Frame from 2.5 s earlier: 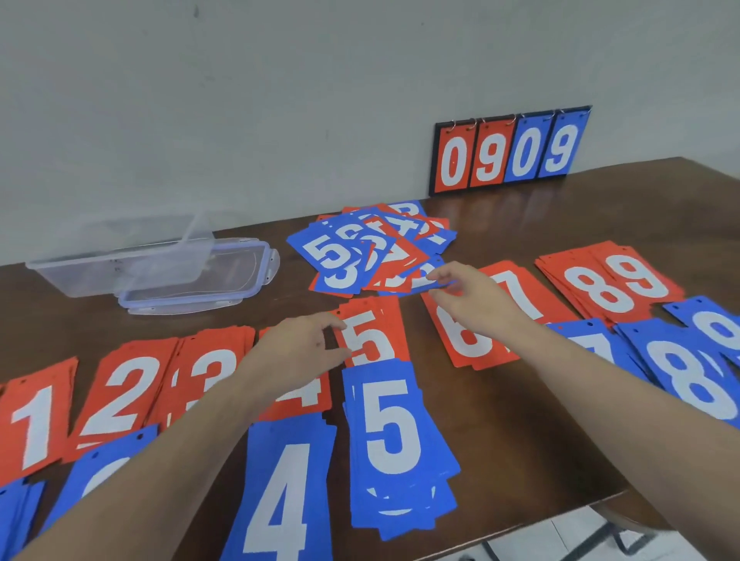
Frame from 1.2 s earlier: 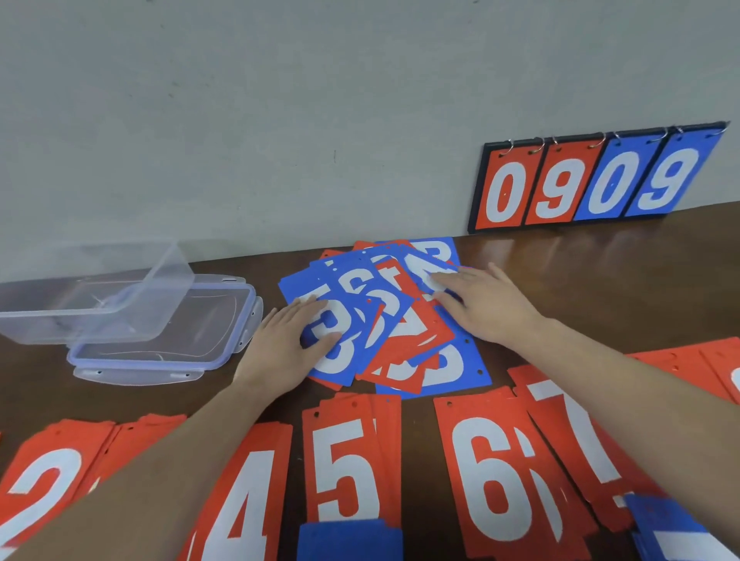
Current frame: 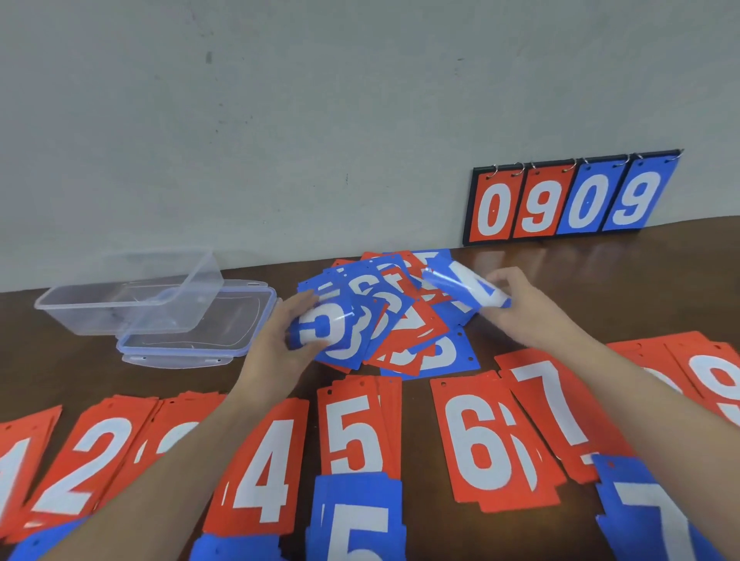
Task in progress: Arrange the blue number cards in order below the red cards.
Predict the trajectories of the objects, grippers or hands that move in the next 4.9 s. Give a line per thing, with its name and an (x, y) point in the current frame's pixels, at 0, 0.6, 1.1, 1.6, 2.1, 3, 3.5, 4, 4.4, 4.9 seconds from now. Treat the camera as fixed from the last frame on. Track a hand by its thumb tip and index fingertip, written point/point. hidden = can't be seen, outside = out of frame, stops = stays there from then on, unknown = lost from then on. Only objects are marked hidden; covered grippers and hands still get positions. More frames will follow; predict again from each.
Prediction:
blue 5 card: (321, 325) (251, 410) (137, 534) outside (284, 546) (336, 547) stops
blue 4 card: (467, 283) (396, 357) (324, 420) (254, 507) (232, 559) stops
blue 4 card: hidden (327, 304) (327, 304) (327, 304) (327, 304) (327, 304) (330, 301) (332, 311) (336, 325) (304, 344)
red 7 card: hidden hidden hidden hidden hidden (405, 330) (409, 319) (419, 307) (460, 288) (435, 350)
left hand: (325, 339)/(314, 297) (231, 412)/(236, 374) (126, 549)/(39, 460) outside/(34, 555) (244, 508)/(245, 478) (332, 360)/(334, 344) (342, 321)/(327, 292) (340, 330)/(324, 297) (332, 341)/(327, 308) (293, 389)/(287, 332)
right hand: (482, 308)/(490, 281) (404, 354)/(406, 365) (309, 481)/(310, 376) (213, 535)/(225, 506) (337, 423)/(335, 395) (431, 347)/(429, 337) (404, 324)/(419, 288) (421, 313)/(437, 290) (487, 274)/(484, 273) (459, 327)/(460, 310)

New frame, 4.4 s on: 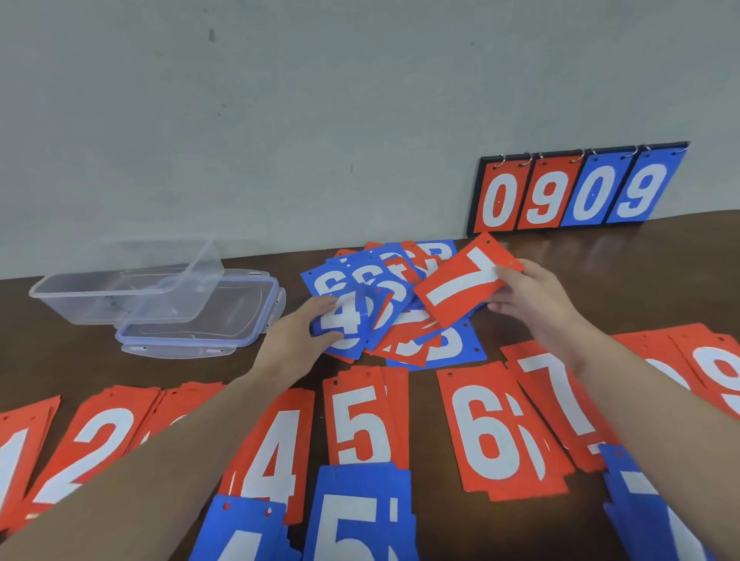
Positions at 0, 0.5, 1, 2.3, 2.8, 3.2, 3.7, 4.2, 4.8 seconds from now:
blue 4 card: (340, 316) (309, 335) (245, 455) (240, 551) stops
red 7 card: (467, 279) (445, 341) (379, 416) (647, 431) (578, 385) (566, 393) stops
blue 8 card: (358, 326) (358, 326) (358, 326) (358, 326) (358, 326) (358, 326) (358, 326) (356, 321) (341, 307)
left hand: (337, 331)/(332, 298) (300, 379)/(295, 321) (206, 482)/(211, 444) (441, 435)/(456, 404) (441, 408)/(455, 383) (426, 395)/(441, 373) (385, 362)/(393, 342) (372, 331)/(330, 287) (352, 310)/(334, 299)
right hand: (495, 265)/(491, 264) (468, 318)/(469, 301) (403, 382)/(394, 353) (643, 387)/(634, 347) (571, 348)/(556, 319) (562, 353)/(551, 320) (543, 347)/(532, 330) (449, 309)/(440, 300) (394, 291)/(388, 282)

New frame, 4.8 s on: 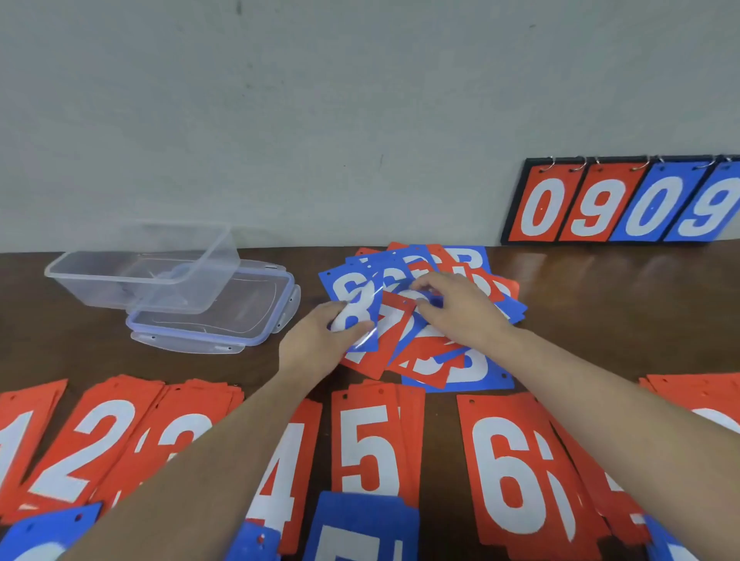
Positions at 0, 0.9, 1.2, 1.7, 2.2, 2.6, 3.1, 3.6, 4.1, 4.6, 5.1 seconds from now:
blue 8 card: (357, 312) (304, 325) (325, 332) (413, 375) (437, 421) (318, 414) (249, 440) (381, 444) (536, 451) outside outside
red 7 card: (384, 330) (399, 307) (459, 314) (549, 427) (586, 473) (509, 460) (555, 422) (615, 434) (625, 455) stops
left hand: (370, 318)/(351, 303) (307, 335)/(279, 288) (327, 343)/(298, 295) (403, 384)/(387, 325) (422, 428)/(422, 362) (307, 437)/(304, 381) (219, 457)/(217, 434) (350, 436)/(345, 411) (514, 463)/(483, 430) outside outside
right hand: (416, 300)/(410, 290) (428, 300)/(436, 254) (498, 298)/(494, 288) (596, 404)/(591, 380) (630, 448)/(639, 410) (545, 424)/(542, 388) (567, 379)/(547, 340) (626, 406)/(628, 370) outside/(726, 457) outside outside

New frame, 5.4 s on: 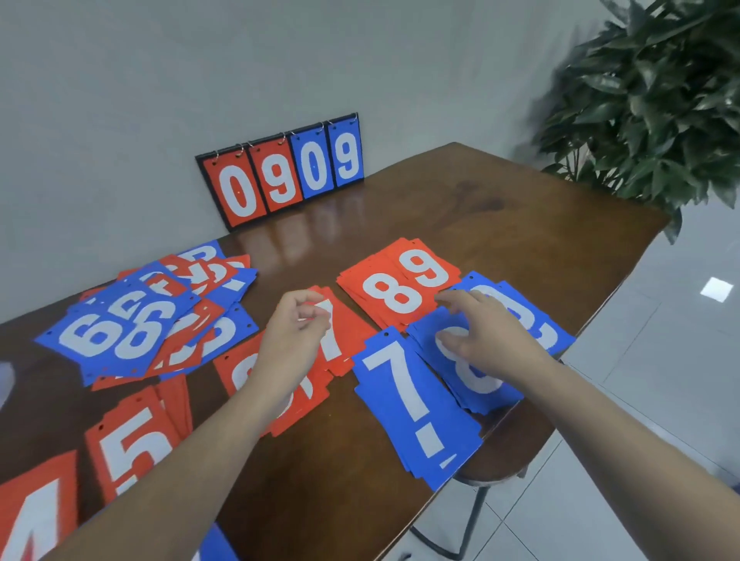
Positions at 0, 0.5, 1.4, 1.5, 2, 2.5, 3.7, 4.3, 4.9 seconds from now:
blue 6 card: (88, 335) (88, 335) (88, 335) (89, 333) (105, 336) (62, 351) (154, 403) (154, 427) (304, 439)
blue 9 card: (143, 330) (143, 330) (143, 330) (142, 329) (148, 330) (153, 303) (268, 317) (307, 334) (352, 360)
left hand: (325, 306)/(322, 294) (149, 349)/(142, 335) (87, 339)/(63, 331) (92, 338)/(64, 330) (112, 338)/(70, 318) (66, 371)/(15, 324) (136, 406)/(94, 376) (120, 417)/(63, 363) (249, 413)/(253, 388)
right hand: (438, 328)/(434, 290) (302, 334)/(292, 305) (165, 314)/(161, 296) (149, 318)/(152, 293) (142, 335)/(143, 287) (174, 285)/(170, 283) (285, 328)/(287, 319) (317, 359)/(316, 328) (364, 380)/(372, 335)

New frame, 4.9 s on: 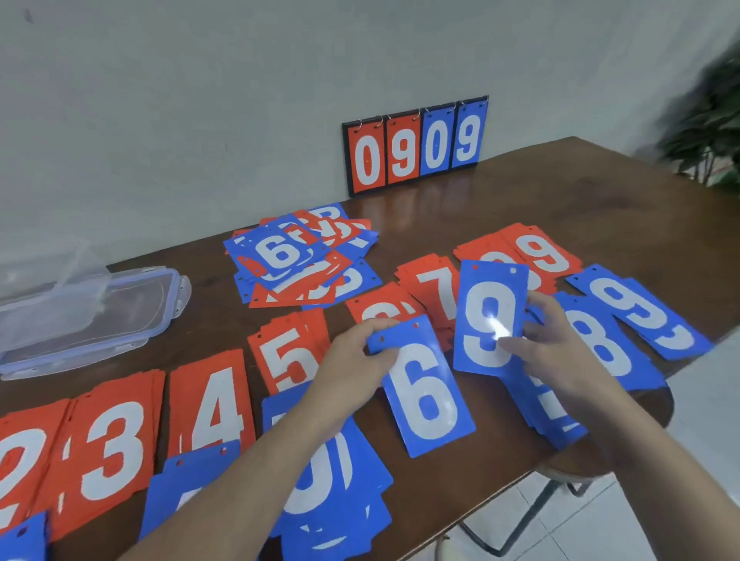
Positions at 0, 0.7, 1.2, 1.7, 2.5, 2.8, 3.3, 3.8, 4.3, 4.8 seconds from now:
blue 6 card: (421, 385) (427, 414) stops
blue 9 card: (489, 319) (604, 334) (660, 306) (643, 306) stops
blue 6 card: (276, 251) (276, 251) (276, 251) (276, 251) (276, 251) (276, 251) (271, 263) (268, 280) (267, 275) (258, 283)
red 7 card: (308, 278) (308, 278) (308, 278) (308, 278) (308, 278) (308, 278) (330, 255) (339, 247) (338, 240) (394, 213)
left hand: (396, 345)/(401, 325) (461, 342)/(456, 323) (515, 303)/(514, 294) (476, 287)/(473, 280) (285, 299)/(277, 285) (282, 274)/(274, 257) (289, 269)/(279, 251) (288, 272)/(264, 253) (274, 278)/(253, 244) (263, 271)/(249, 247)
right hand: (498, 339)/(510, 301) (627, 340)/(617, 311) (677, 300)/(672, 293) (612, 285)/(611, 267) (376, 268)/(368, 262) (343, 256)/(338, 249) (347, 250)/(345, 234) (339, 251)/(354, 221) (351, 241)/(356, 200) (417, 208)/(411, 209)

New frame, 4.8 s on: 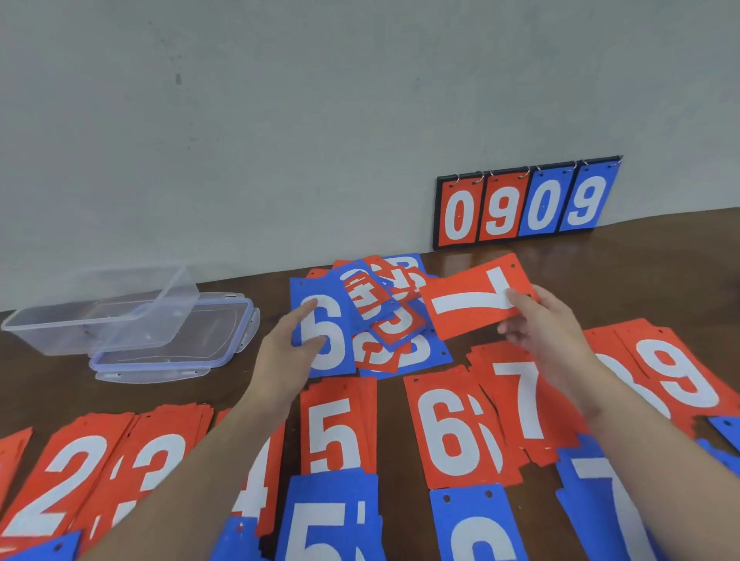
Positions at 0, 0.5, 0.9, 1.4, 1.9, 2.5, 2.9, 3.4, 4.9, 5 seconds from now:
blue 6 card: (321, 329) (371, 375) (463, 469) (468, 520) stops
red 7 card: (478, 296) (541, 363) (598, 435) (615, 447) (529, 401) (519, 398) stops
blue 1 card: hidden (329, 310) (329, 310) (329, 310) (329, 310) (329, 310) (329, 310) (325, 308) (270, 312) (261, 316)
red 4 card: hidden (365, 295) (365, 295) (365, 295) (365, 295) (365, 295) (365, 295) (362, 295) (407, 296) (405, 303)
left hand: (323, 331)/(315, 302) (362, 363)/(346, 319) (449, 441)/(449, 404) (468, 488)/(463, 442) (393, 412)/(391, 389) (347, 340)/(341, 319) (347, 337)/(334, 304) (339, 339)/(331, 314) (270, 333)/(263, 330) (259, 340)/(247, 335)
right hand: (507, 289)/(500, 288) (561, 353)/(575, 336) (618, 412)/(629, 379) (630, 403)/(632, 378) (529, 367)/(525, 339) (456, 319)/(451, 308) (399, 303)/(392, 296) (363, 300)/(356, 279) (412, 284)/(420, 282) (407, 291)/(416, 289)

